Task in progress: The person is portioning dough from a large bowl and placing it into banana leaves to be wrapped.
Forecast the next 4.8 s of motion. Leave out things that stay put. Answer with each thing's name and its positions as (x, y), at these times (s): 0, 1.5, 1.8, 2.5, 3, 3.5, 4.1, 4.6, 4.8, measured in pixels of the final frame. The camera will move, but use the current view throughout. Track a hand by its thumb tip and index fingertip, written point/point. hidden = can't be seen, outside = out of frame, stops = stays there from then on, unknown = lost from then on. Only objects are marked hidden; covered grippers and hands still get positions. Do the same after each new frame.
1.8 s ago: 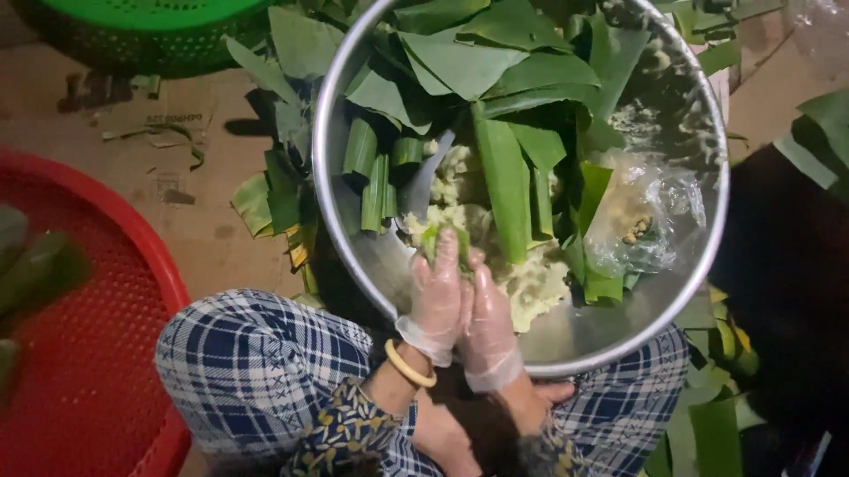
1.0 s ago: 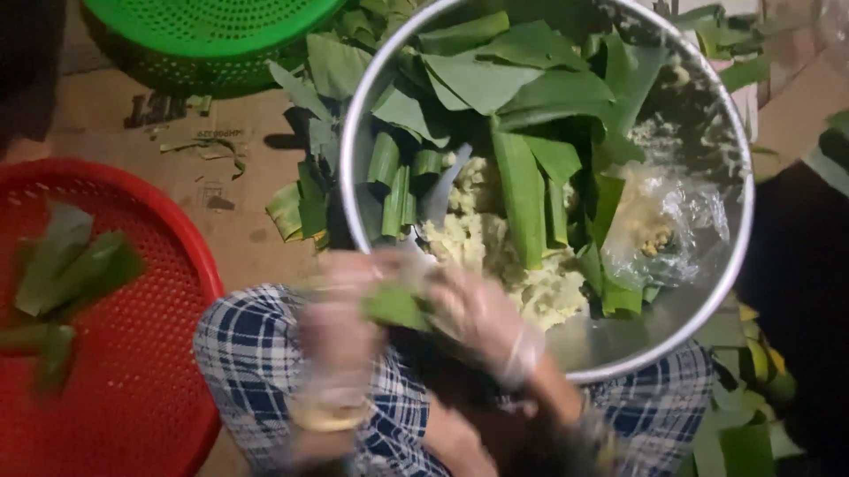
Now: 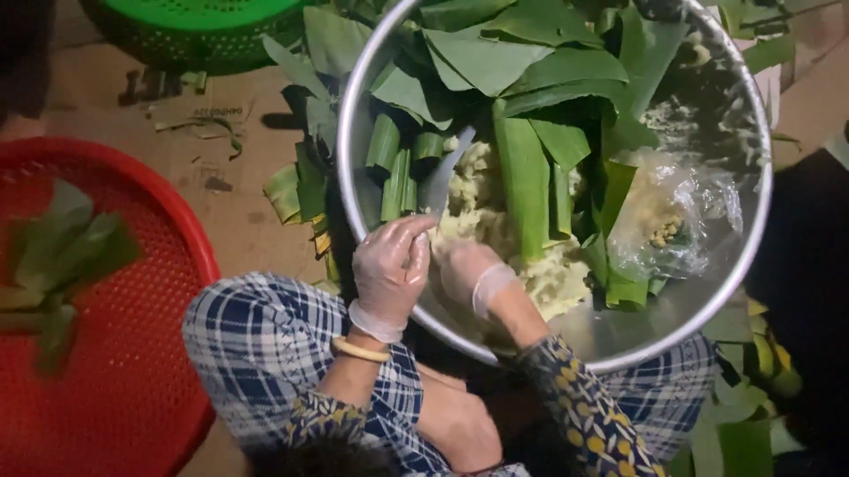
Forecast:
pale dough portion: hidden (497, 274) (472, 246) (480, 253) (491, 277) (478, 281) (458, 245) (485, 261) (467, 261)
left hand: (422, 233)/(436, 224) (496, 251)/(501, 235) (498, 246)/(504, 219) (473, 233)/(491, 212) (487, 244)/(513, 228) (482, 248)/(506, 228) (465, 236)/(476, 231) (493, 263)/(507, 231) (463, 233)/(500, 224)
right hand: (440, 286)/(453, 272) (498, 302)/(499, 268) (535, 330)/(530, 304) (516, 362)/(511, 362) (481, 285)/(486, 263) (472, 302)/(476, 281) (506, 331)/(496, 319) (510, 328)/(510, 272) (459, 282)/(469, 272)

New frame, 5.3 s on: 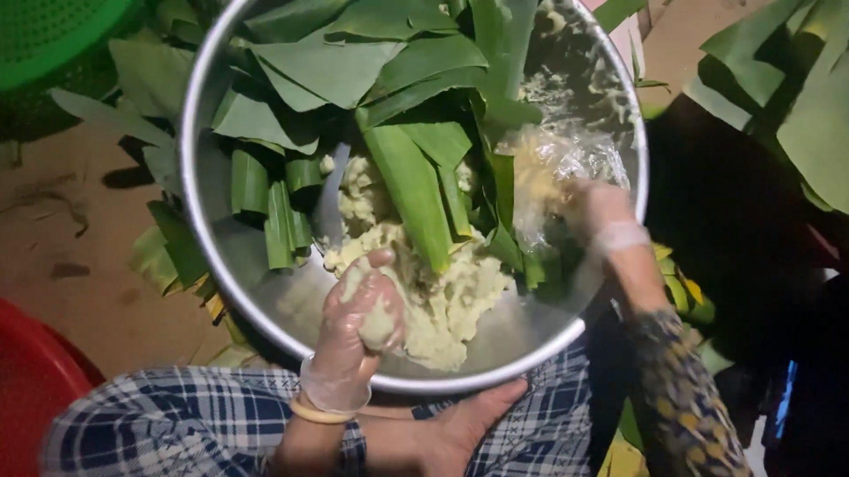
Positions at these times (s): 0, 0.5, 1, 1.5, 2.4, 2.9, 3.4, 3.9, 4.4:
pale dough portion: (371, 307) (392, 280) (382, 273) (372, 268) (385, 275) (357, 284) (338, 274) (355, 282) (338, 289)
left hand: (372, 275)/(384, 252) (402, 288)/(398, 248) (324, 264)/(381, 236) (366, 270)/(374, 232) (353, 283)/(370, 250) (356, 260)/(371, 239) (346, 260)/(341, 245) (353, 267)/(349, 242) (342, 271)/(341, 250)
right hand: (557, 206)/(554, 197) (560, 199)/(556, 194) (517, 213)/(512, 207) (389, 288)/(387, 269) (373, 278)/(367, 246) (354, 261)/(345, 211) (352, 317)/(342, 302) (381, 301)/(377, 307) (460, 338)/(443, 285)

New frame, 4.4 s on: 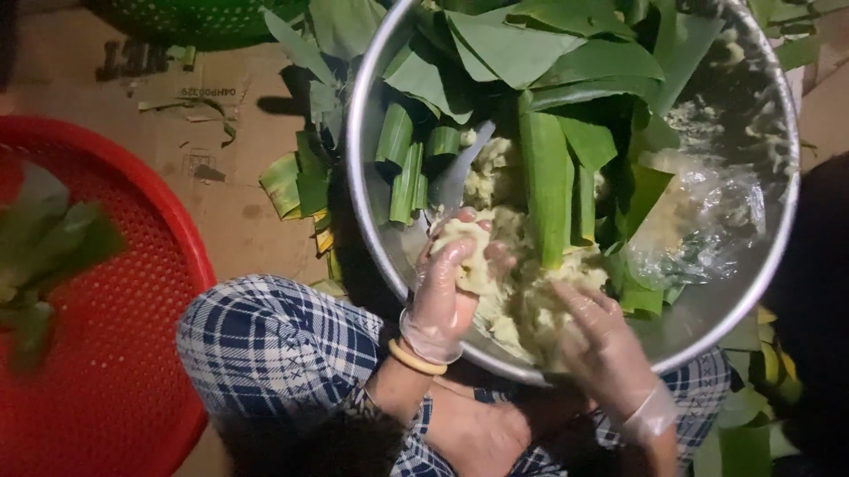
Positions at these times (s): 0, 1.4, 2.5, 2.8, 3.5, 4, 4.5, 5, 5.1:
pale dough portion: (464, 256) (574, 328) (551, 318) (550, 319) (546, 319) (544, 317) (559, 336) (465, 243) (470, 245)
banana leaf wrapper: (394, 135) (418, 125) (482, 166) (467, 165) (485, 158) (484, 146) (460, 203) (464, 208) (484, 207)
left hand: (473, 240)/(477, 221) (433, 132)/(410, 120) (447, 179)/(450, 156) (437, 184)/(440, 185) (493, 207)/(488, 214) (468, 192)/(449, 203) (447, 237)/(439, 233) (459, 253)/(440, 205) (464, 237)/(449, 205)
right hand: (555, 337)/(556, 281) (543, 314)/(545, 319) (534, 312)/(530, 294) (533, 312)/(529, 294) (528, 311)/(526, 294) (524, 312)/(517, 293) (546, 323)/(532, 304) (465, 264)/(476, 202) (485, 276)/(486, 220)

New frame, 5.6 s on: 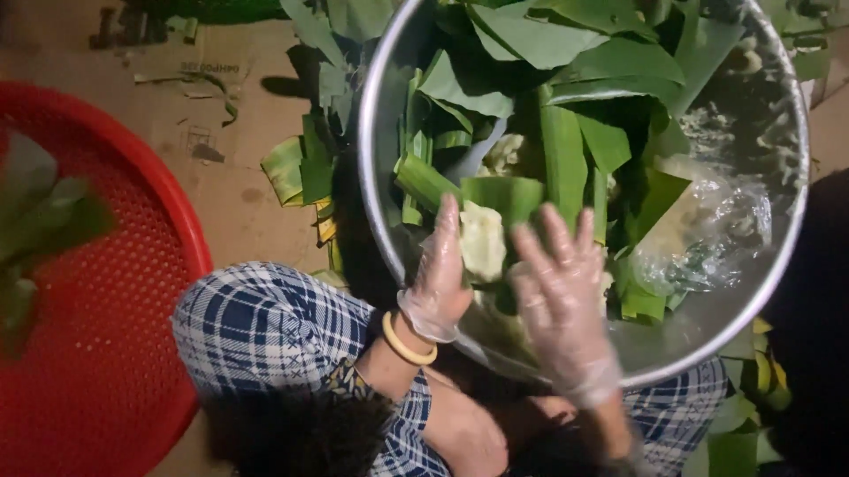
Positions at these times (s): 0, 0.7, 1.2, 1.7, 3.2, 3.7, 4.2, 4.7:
banana leaf wrapper: (501, 219) (497, 233) (491, 239) (476, 238) (487, 234) (247, 178) (26, 259) (26, 259)
left hand: (462, 208)/(488, 204) (475, 201)/(485, 231) (495, 200)/(487, 214) (460, 188)/(476, 196) (463, 199)/(481, 178) (136, 284)/(145, 217) (517, 218)/(514, 171) (435, 212)/(477, 192)
right hand: (516, 273)/(516, 220) (468, 259)/(490, 245) (492, 270)/(484, 267) (462, 262)/(462, 235) (499, 273)/(505, 225) (545, 323)/(524, 295) (525, 330)/(529, 331) (477, 266)/(476, 235)

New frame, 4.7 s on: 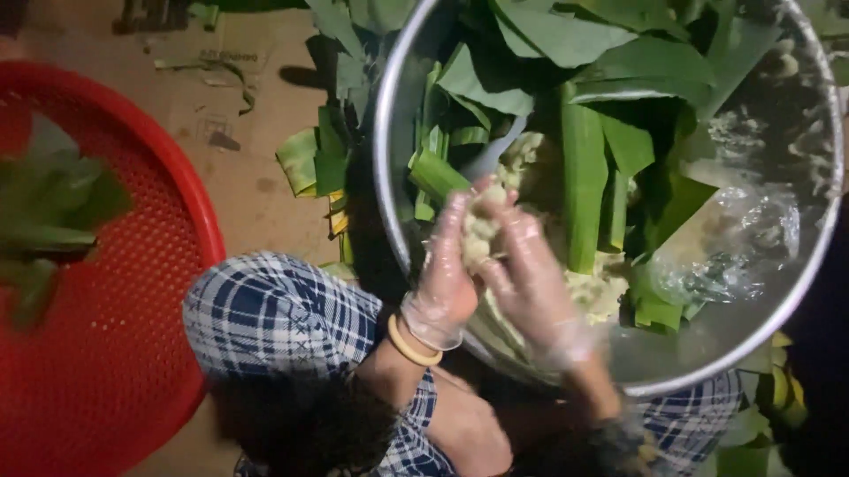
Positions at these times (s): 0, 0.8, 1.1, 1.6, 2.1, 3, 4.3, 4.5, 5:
pale dough portion: (480, 228) (484, 230) (484, 227) (502, 230) (461, 226) (494, 225) (486, 235) (484, 236) (490, 230)
left hand: (454, 201)/(498, 182) (484, 208)/(497, 187) (496, 212)/(506, 192) (509, 215)/(517, 207) (480, 207)/(489, 199) (508, 222)/(518, 191) (492, 231)/(504, 207) (470, 202)/(493, 186) (491, 216)/(500, 197)
right hand: (494, 258)/(495, 225) (479, 262)/(484, 223) (486, 251)/(491, 232) (522, 252)/(526, 229) (567, 306)/(564, 296) (710, 217)/(720, 220) (508, 240)/(524, 180) (509, 250)/(519, 210) (483, 276)/(505, 228)

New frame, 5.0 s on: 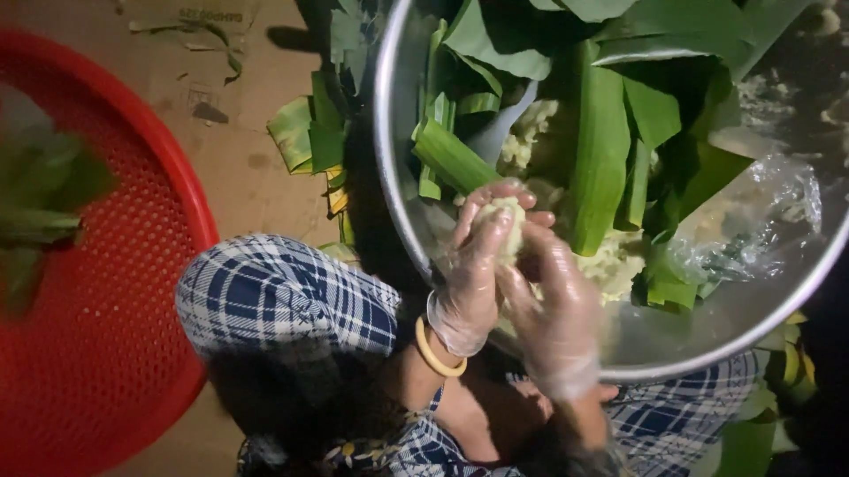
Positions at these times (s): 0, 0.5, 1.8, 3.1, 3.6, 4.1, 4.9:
pale dough portion: (501, 225) (493, 229) (577, 290) (489, 213) (504, 225) (519, 237) (475, 202)
banana leaf wrapper: (456, 159) (456, 159) (456, 159) (499, 179) (534, 225) (540, 234) (522, 213)
left hand: (503, 211)/(512, 189) (507, 214)/(506, 190) (539, 246)/(554, 200) (469, 180)/(486, 154) (483, 223)/(508, 189) (510, 196)/(496, 191) (507, 194)/(501, 165)
right hand: (494, 274)/(518, 223) (511, 267)/(513, 231) (584, 278)/(602, 244) (498, 250)/(505, 194) (530, 257)/(545, 200) (634, 211)/(626, 197) (506, 242)/(534, 224)

